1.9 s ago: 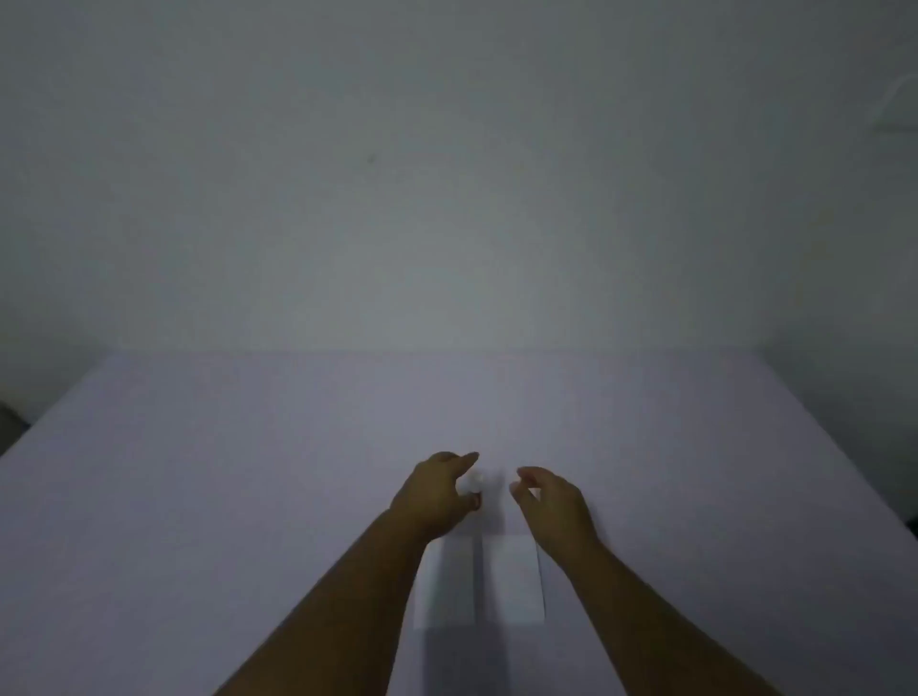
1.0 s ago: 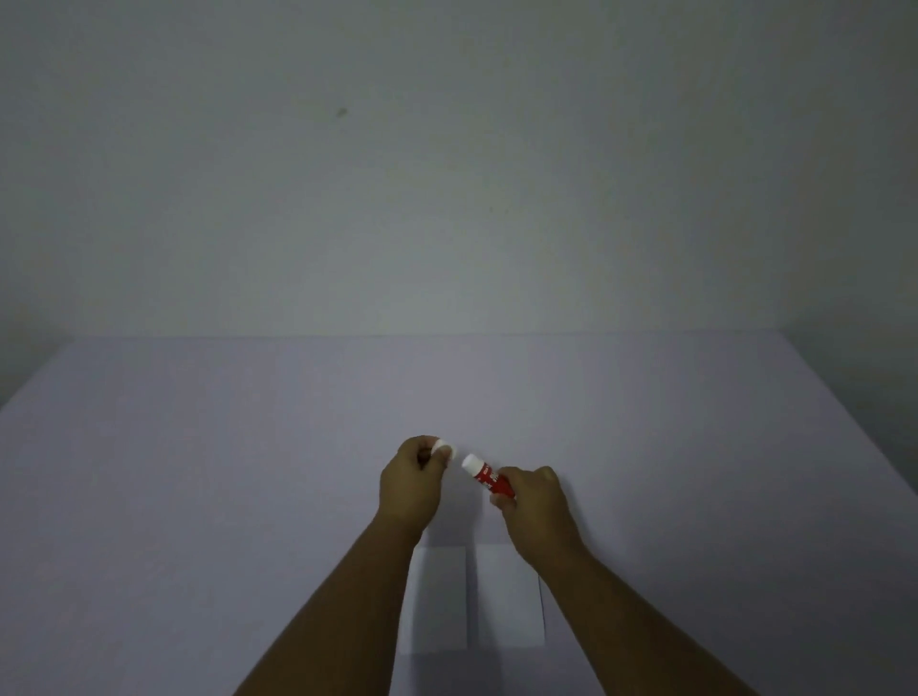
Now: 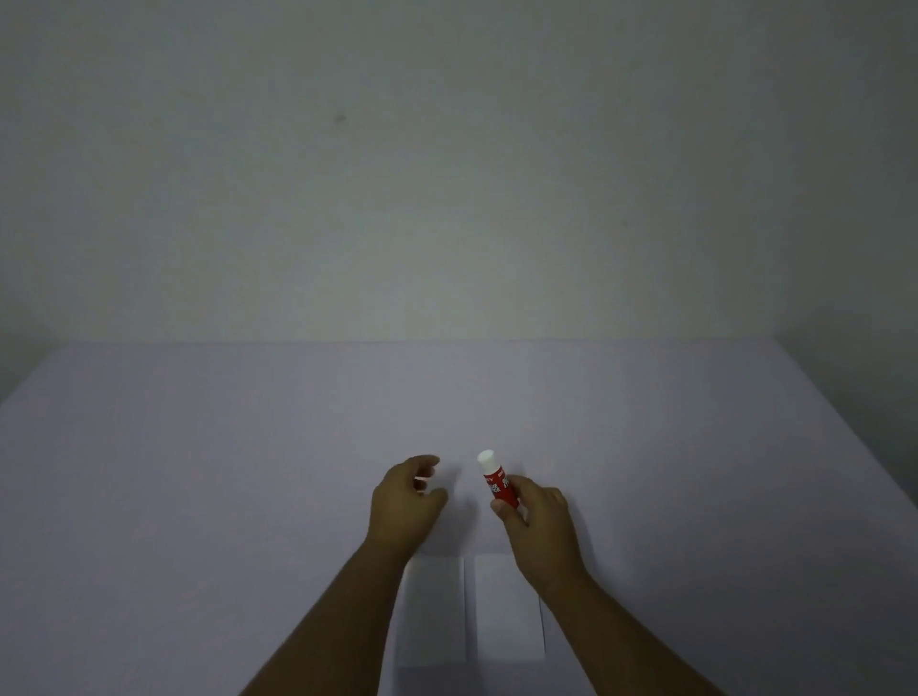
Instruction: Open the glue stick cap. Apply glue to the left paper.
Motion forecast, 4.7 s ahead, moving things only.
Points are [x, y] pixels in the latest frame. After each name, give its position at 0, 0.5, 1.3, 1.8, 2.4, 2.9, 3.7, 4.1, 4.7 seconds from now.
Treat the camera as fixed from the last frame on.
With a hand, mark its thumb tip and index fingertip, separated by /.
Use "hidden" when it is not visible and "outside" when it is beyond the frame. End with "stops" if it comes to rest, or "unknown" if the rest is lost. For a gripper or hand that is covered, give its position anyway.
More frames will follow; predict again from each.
red glue stick: [501, 485] [472, 486] [479, 495] [486, 515] [477, 516] [475, 520] [487, 521] [495, 551] [445, 601]
left hand: [440, 487]/[435, 459] [460, 447]/[461, 446] [467, 457]/[469, 453] [475, 476]/[478, 471] [465, 478]/[471, 472] [464, 481]/[470, 480] [457, 507]/[455, 485] [423, 642]/[415, 556] [421, 647]/[413, 554]
right hand: [494, 498]/[499, 478] [469, 527]/[479, 491] [503, 517]/[482, 523] [516, 509]/[482, 573] [499, 526]/[473, 554] [506, 518]/[473, 577] [498, 534]/[488, 534] [504, 565]/[500, 548] [447, 596]/[439, 580]

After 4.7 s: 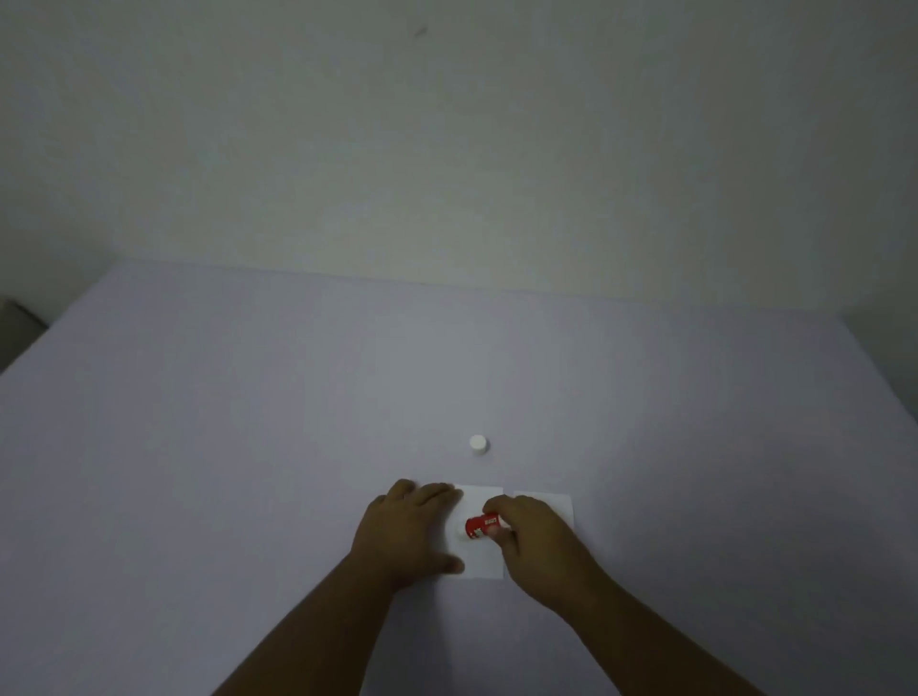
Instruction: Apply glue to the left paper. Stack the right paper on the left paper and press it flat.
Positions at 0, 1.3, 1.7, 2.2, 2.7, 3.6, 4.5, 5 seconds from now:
red glue stick: [488, 525] [506, 496] [509, 532] [503, 514] [496, 499] [546, 448] [527, 440] [526, 440]
right hand: [490, 521]/[482, 506] [518, 495]/[505, 479] [522, 529]/[510, 516] [515, 510]/[504, 499] [507, 497]/[497, 488] [546, 467]/[541, 456] [518, 454]/[524, 439] [548, 499]/[550, 479]

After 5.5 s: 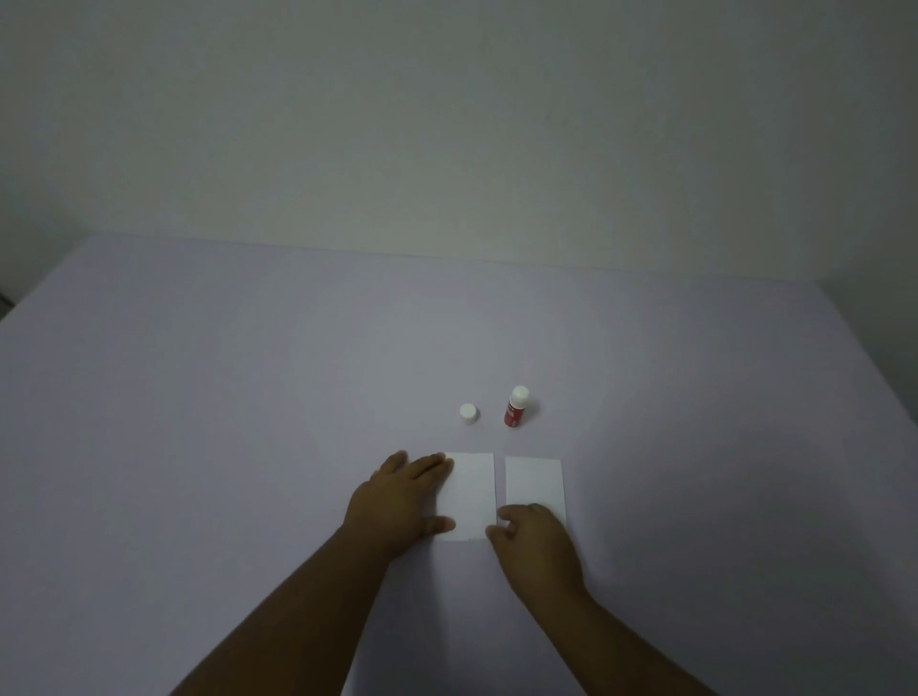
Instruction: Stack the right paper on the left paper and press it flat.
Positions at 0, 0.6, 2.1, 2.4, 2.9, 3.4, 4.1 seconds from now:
white paper sheet: [466, 497] [466, 495] [514, 472] [528, 492] [539, 497] stops
left hand: [451, 518]/[445, 454] [444, 503]/[446, 453] [490, 464]/[510, 481] [503, 496]/[499, 518] [508, 490]/[510, 509] stops
right hand: [491, 518]/[498, 504] [494, 503]/[491, 508] [537, 486]/[528, 487] [559, 500]/[556, 509] [566, 499]/[569, 516] [569, 509]/[572, 523] [568, 509]/[577, 523]

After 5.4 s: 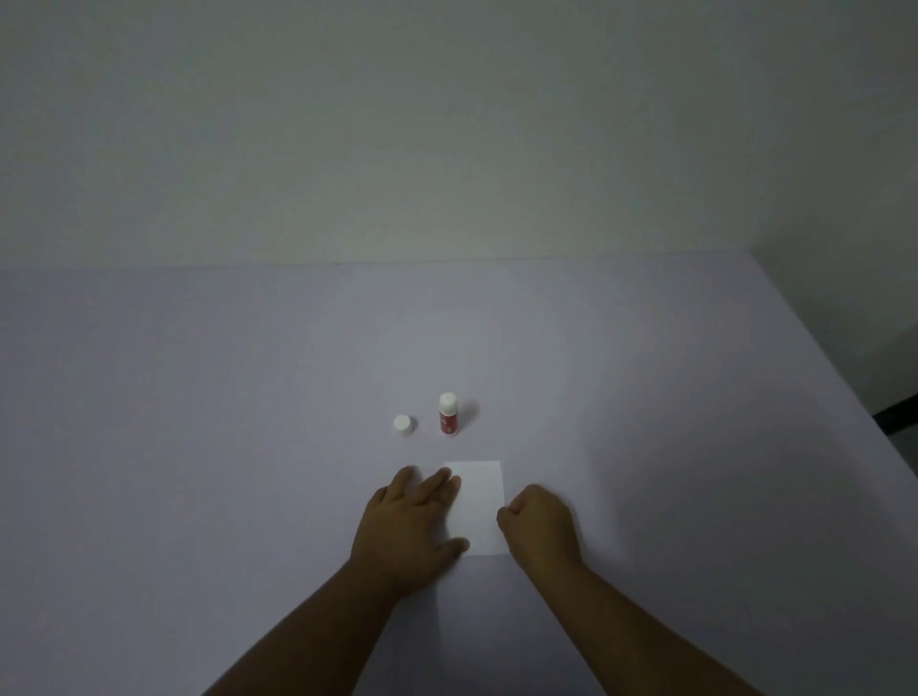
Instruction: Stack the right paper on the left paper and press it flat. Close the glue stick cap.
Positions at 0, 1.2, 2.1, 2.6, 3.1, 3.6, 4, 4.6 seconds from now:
left hand: [465, 535]/[452, 472] [466, 539]/[454, 469] [466, 537]/[455, 470] [464, 538]/[454, 469] [466, 538]/[455, 470] [463, 531]/[455, 467] [466, 527]/[453, 469] [458, 438]/[429, 410]
right hand: [511, 509]/[509, 513] [499, 579]/[483, 535] [498, 579]/[481, 544] [502, 567]/[485, 540] [507, 543]/[493, 523] [492, 501]/[480, 460] [497, 508]/[490, 483] [481, 456]/[478, 432]

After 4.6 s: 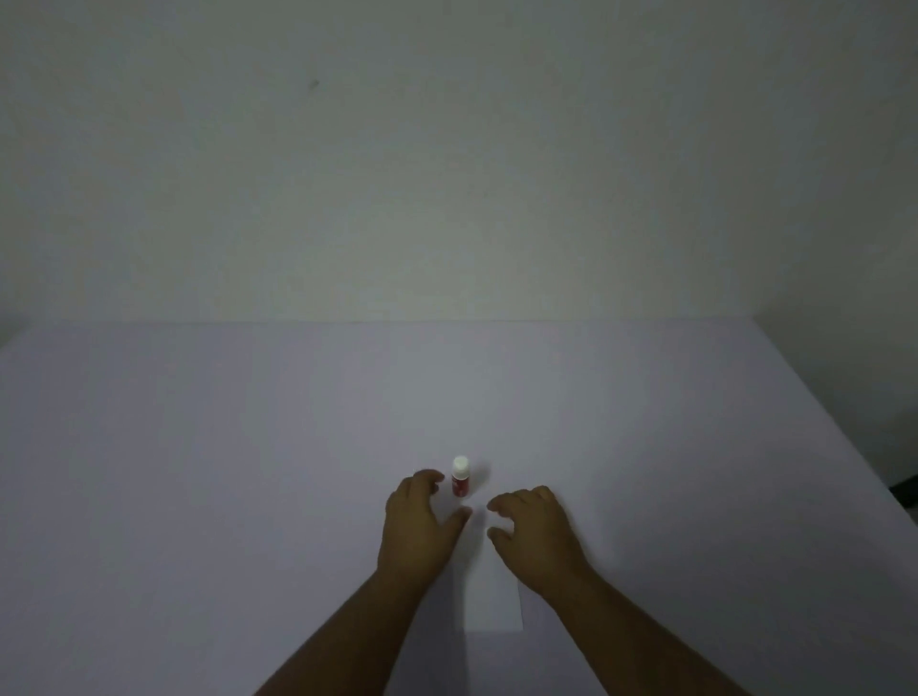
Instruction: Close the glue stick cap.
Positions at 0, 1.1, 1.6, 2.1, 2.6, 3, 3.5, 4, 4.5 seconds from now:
red glue stick: [460, 478] [455, 469] [459, 485] [461, 487] [468, 486] [467, 489] [461, 492] [490, 478] [488, 494]
left hand: [469, 504]/[441, 473] [452, 447]/[440, 482] [453, 457]/[447, 489] [457, 461]/[453, 490] [462, 461]/[458, 487] [465, 464]/[457, 494] [467, 462]/[447, 494] [391, 440]/[394, 449] [421, 481]/[422, 468]
right hand: [491, 523]/[488, 498] [476, 484]/[468, 490] [477, 505]/[476, 508] [481, 503]/[473, 514] [475, 512]/[483, 510] [474, 515]/[480, 514] [460, 527]/[486, 518] [495, 510]/[501, 510] [498, 520]/[501, 522]

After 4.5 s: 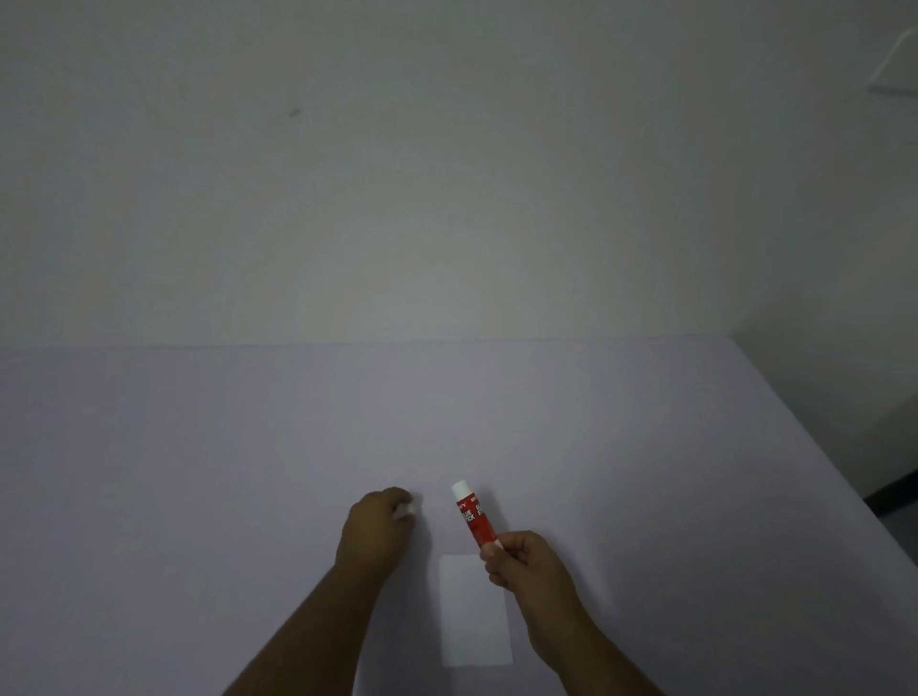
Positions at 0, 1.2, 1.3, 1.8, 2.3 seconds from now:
red glue stick: [475, 519] [465, 521] [476, 496] [495, 506] [490, 511]
white glue stick cap: [403, 509] [453, 484] [468, 457] [501, 490] [491, 496]
left hand: [407, 507]/[408, 494] [452, 472]/[453, 445] [440, 457]/[437, 432] [420, 483]/[421, 469] [420, 490]/[419, 476]
right hand: [485, 547]/[488, 549] [463, 541]/[461, 526] [473, 519]/[473, 506] [486, 520]/[498, 515] [482, 532]/[489, 519]

